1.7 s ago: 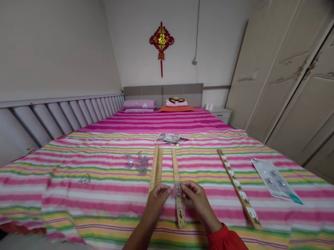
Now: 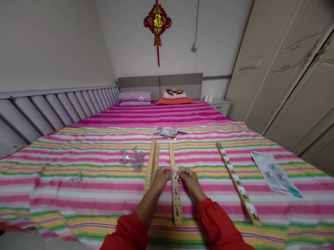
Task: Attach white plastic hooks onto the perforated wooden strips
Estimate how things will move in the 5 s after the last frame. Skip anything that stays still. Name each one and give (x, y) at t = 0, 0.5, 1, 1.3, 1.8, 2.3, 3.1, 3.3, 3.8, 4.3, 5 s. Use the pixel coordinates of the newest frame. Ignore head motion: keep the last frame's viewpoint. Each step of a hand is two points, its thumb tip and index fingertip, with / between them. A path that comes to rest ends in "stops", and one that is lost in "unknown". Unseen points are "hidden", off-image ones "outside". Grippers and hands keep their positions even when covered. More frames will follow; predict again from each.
clear adhesive hook: (138, 167) (138, 167) (138, 167) (138, 167) (138, 167) (136, 165) (139, 174) (148, 176) (161, 183) (165, 188) (163, 190)
right hand: (176, 172)/(178, 172) (176, 171)/(177, 173) (175, 172)/(177, 173) (175, 172)/(175, 169) (176, 177)/(175, 169) (177, 174)/(176, 173) (178, 173)/(177, 172) (179, 173)/(179, 172) (176, 178)/(173, 184) (172, 190)/(172, 189) (172, 188)/(171, 191)

